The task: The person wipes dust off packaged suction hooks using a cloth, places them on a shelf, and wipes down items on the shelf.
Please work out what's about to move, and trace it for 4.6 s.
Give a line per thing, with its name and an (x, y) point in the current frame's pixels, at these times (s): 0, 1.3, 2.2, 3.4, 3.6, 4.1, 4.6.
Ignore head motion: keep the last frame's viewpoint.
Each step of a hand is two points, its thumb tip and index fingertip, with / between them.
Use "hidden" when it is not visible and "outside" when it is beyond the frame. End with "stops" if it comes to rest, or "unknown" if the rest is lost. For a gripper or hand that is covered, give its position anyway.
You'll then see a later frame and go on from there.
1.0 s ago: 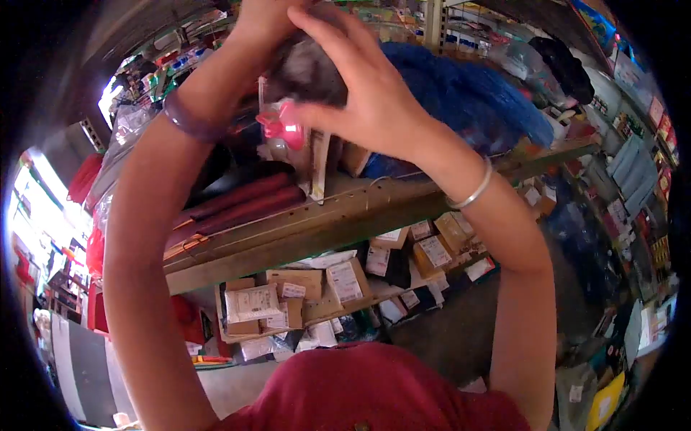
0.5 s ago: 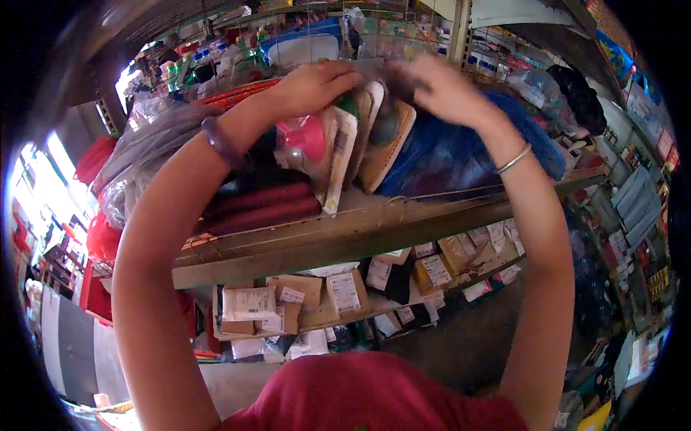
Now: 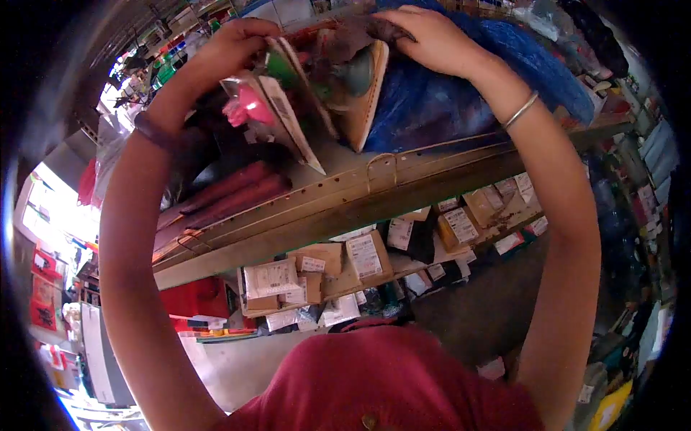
grey dust cloth: (351, 39) (342, 40) (210, 76) (131, 150) (214, 85) (123, 180) (121, 170)
packaged pink suction hook: (270, 116) (276, 115) (283, 89) (209, 140) stops
packaged bright green suction hook: (297, 84) (305, 73) (311, 87) (219, 72) (203, 72) stops
flat round items in clear plastic wrap: (117, 159) (117, 159) (117, 159) (132, 188) (125, 191) (123, 206) (118, 206)
left hand: (262, 51)/(278, 45) (236, 101)/(244, 66) (289, 95)/(270, 52) (148, 199)/(139, 177) (148, 200)/(138, 179) (148, 210)/(143, 188) (147, 209)/(143, 190)
right hand: (397, 39)/(374, 18) (381, 37)/(338, 21) (237, 49)/(227, 59) (151, 121)/(142, 141) (223, 65)/(226, 73) (136, 173)/(130, 173) (128, 171)/(130, 171)

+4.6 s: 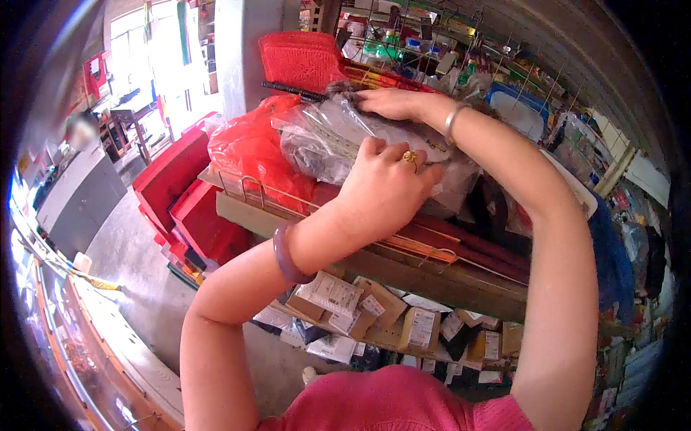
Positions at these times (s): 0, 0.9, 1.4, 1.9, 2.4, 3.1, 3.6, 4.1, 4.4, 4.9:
grey dust cloth: (345, 95) (400, 120) (408, 114) (373, 127) (543, 125) (334, 121) (450, 143) (426, 176) (304, 147) (501, 182)
flat round items in clear plastic wrap: (362, 135) (391, 141) (392, 139) (399, 147) (411, 132) (414, 83) (404, 90) (410, 92) (411, 94) (410, 102)
left hand: (421, 188)/(434, 170) (382, 177)/(361, 134) (347, 160)/(344, 129) (342, 156)/(340, 126) (352, 107)/(371, 91) (363, 68)/(357, 53) (343, 73)/(349, 62) (348, 76)/(351, 66) (343, 80)/(353, 65) (340, 100)/(354, 79)
right hand: (360, 107)/(348, 105) (428, 153)/(411, 131) (434, 130)/(424, 119) (438, 154)/(410, 138) (583, 112)/(566, 82) (344, 117)/(325, 110) (469, 151)/(449, 147) (443, 178)/(462, 183) (319, 182)/(309, 164) (539, 172)/(536, 154)

